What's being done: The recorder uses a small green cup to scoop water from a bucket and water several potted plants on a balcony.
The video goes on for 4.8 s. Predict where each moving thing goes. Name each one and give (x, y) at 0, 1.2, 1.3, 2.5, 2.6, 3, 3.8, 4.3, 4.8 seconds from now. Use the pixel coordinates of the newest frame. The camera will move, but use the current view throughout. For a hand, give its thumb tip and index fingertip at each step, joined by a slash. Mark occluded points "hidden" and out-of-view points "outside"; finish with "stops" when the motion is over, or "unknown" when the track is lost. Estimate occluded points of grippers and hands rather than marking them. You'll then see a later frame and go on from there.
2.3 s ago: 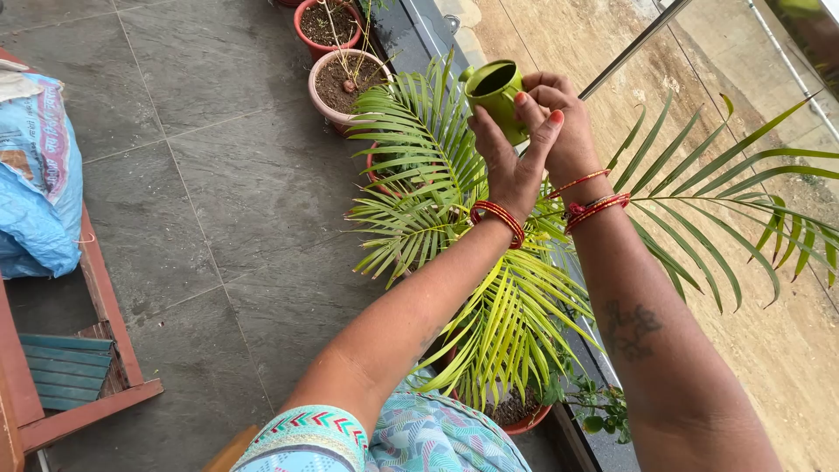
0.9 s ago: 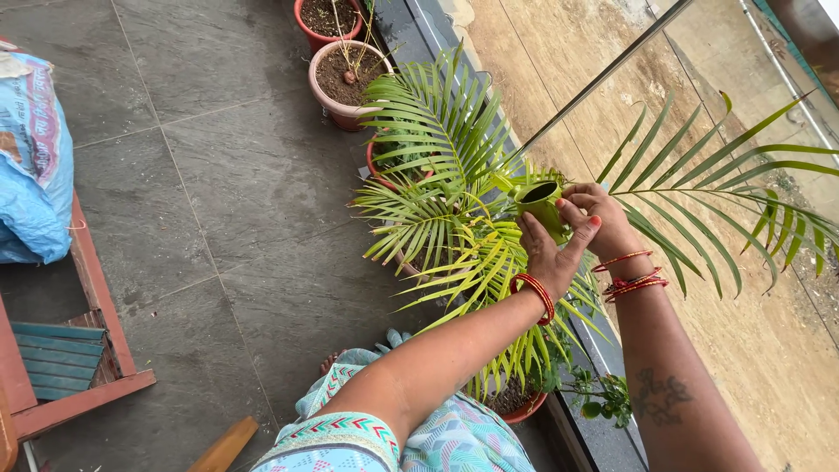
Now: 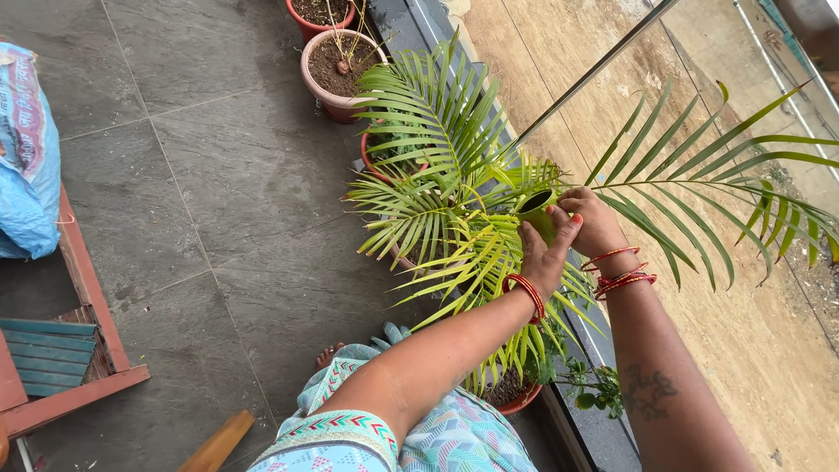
small green watering can: (537, 214) (543, 280) (547, 293) (596, 326) (597, 330) (601, 348) (609, 372) (610, 343) (563, 285)
left hand: (575, 219)/(520, 225) (592, 289)/(524, 287) (596, 299)/(526, 297) (656, 343)/(577, 327) (658, 361)/(581, 332) (660, 384)/(587, 352) (673, 414)/(598, 371) (688, 408)/(601, 338) (645, 381)/(550, 284)
right hand: (552, 211)/(557, 214) (557, 286)/(562, 290) (559, 300)/(562, 300) (607, 330)/(605, 323) (609, 322)/(614, 319) (612, 341)/(613, 338) (615, 376)/(618, 372) (621, 357)/(619, 349) (577, 315)/(574, 288)

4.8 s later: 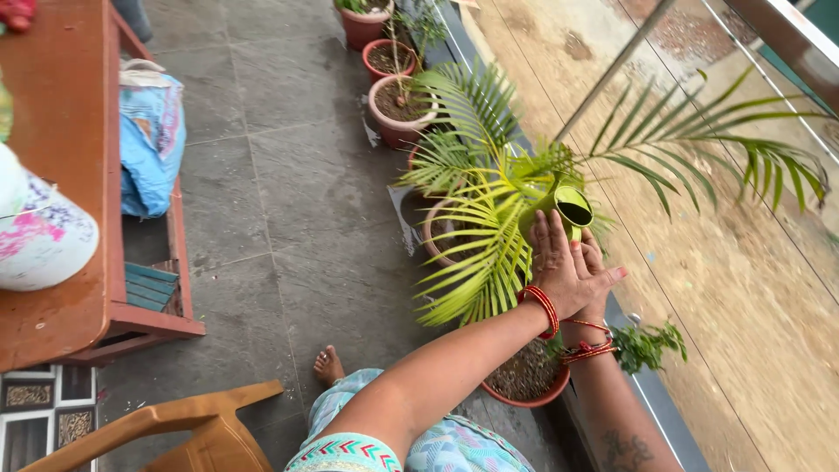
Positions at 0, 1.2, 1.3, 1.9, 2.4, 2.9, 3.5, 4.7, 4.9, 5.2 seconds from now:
small green watering can: (561, 214) outside outside outside (29, 303) (67, 288) (77, 276) outside (10, 301) (67, 276)
white paint-stained bucket: (37, 226) (37, 226) (37, 226) (37, 226) (37, 226) (63, 268) (69, 261) outside outside outside
left hand: (624, 276)/(548, 208) (85, 215)/outside (43, 217)/outside outside (7, 252)/outside (82, 268)/(77, 313) (92, 284)/(106, 306) (11, 301)/(18, 331) (23, 295)/(24, 323) (59, 297)/(56, 324)
right hand: (577, 245)/(576, 229) (32, 231)/(45, 241) outside outside (72, 300)/(64, 301) (109, 298)/(108, 295) (107, 292)/(107, 290) (27, 291)/(32, 295) (43, 289)/(46, 291) (98, 280)/(98, 281)

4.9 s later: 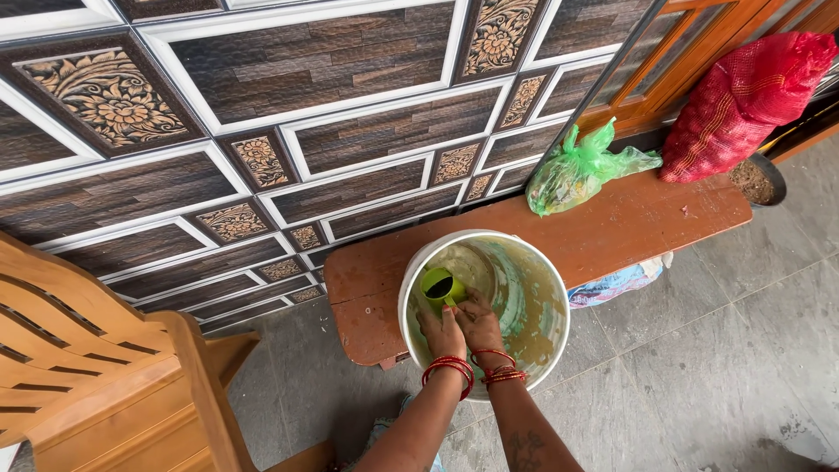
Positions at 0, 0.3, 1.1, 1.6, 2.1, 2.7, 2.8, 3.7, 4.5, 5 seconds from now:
small green watering can: (439, 290) (470, 314) (461, 318) (435, 296) (447, 270) (492, 260) (498, 256) (495, 249) (491, 284) outside
white paint-stained bucket: (482, 315) (493, 326) (488, 331) (472, 309) (474, 270) stops
left hand: (446, 305)/(421, 301) (449, 321)/(424, 318) (428, 325)/(413, 313) (418, 301)/(412, 286) (424, 265)/(414, 245) (502, 313)/(463, 266) (508, 319)/(473, 264) (539, 282)/(460, 238) (514, 343)/(460, 272) outside
right hand: (454, 311)/(453, 309) (471, 343)/(470, 339) (456, 351)/(467, 346) (451, 314)/(452, 316) (467, 287)/(465, 289) (516, 285)/(507, 281) (521, 283)/(512, 283) (513, 281)/(508, 273) (498, 325)/(485, 324) outside

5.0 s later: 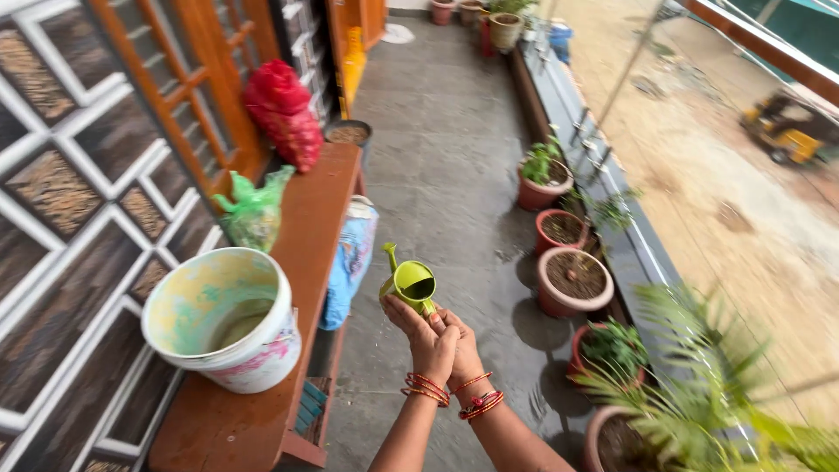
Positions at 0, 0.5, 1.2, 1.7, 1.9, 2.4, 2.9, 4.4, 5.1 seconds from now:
small green watering can: (410, 288) (618, 309) outside outside outside outside outside outside outside
left hand: (448, 322)/(387, 294) (641, 359)/(591, 299) outside outside outside outside outside outside outside
right hand: (433, 315)/(424, 317) (629, 345)/(618, 339) outside outside outside outside outside outside outside

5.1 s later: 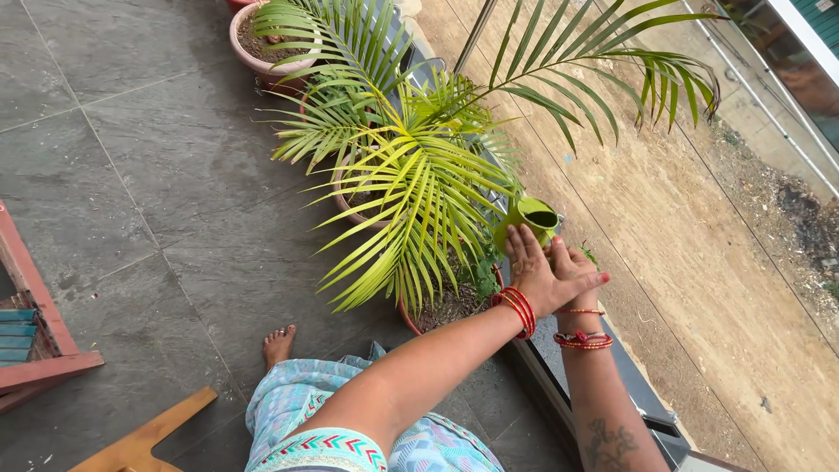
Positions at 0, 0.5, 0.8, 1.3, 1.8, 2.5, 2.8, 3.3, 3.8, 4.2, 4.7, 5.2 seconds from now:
small green watering can: (528, 224) (525, 221) (530, 272) (564, 322) (591, 326) (486, 224) (451, 178) (414, 127) (429, 126) (502, 75) (470, 79) (409, 79)
left hand: (603, 279)/(517, 224) (599, 274)/(516, 223) (594, 328)/(526, 273) (624, 403)/(563, 322) (647, 413)/(591, 327) (549, 275)/(480, 229) (493, 218)/(442, 176) (452, 165)/(407, 133) (474, 168)/(427, 136) (545, 114)/(501, 71) (520, 106)/(471, 76) (466, 106)/(415, 81)
right hand: (558, 237)/(542, 249) (549, 237)/(535, 251) (555, 291)/(546, 300) (588, 348)/(574, 352) (617, 355)/(597, 356) (515, 246)/(508, 257) (481, 203)/(480, 214) (481, 193)/(417, 130) (469, 148)/(434, 139) (501, 129)/(491, 126) (483, 122)/(463, 121) (427, 93)/(397, 96)

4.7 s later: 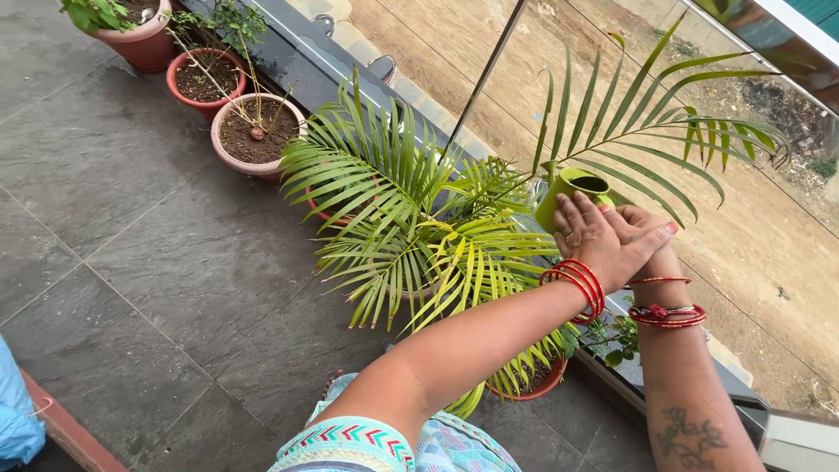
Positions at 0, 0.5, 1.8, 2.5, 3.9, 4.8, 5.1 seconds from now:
small green watering can: (573, 197) (505, 219) (505, 315) (519, 344) (509, 243) (530, 196) (524, 192)
left hand: (672, 232)/(569, 190) (596, 241)/(503, 211) (586, 354)/(500, 316) (597, 397)/(513, 349) (527, 243)/(489, 226) (560, 206)/(512, 172) (550, 197)/(502, 169)
right hand: (609, 244)/(570, 238) (542, 236)/(498, 241) (534, 321)/(534, 337) (550, 353)/(553, 366) (528, 251)/(513, 258) (540, 211)/(528, 212) (531, 200)/(518, 200)

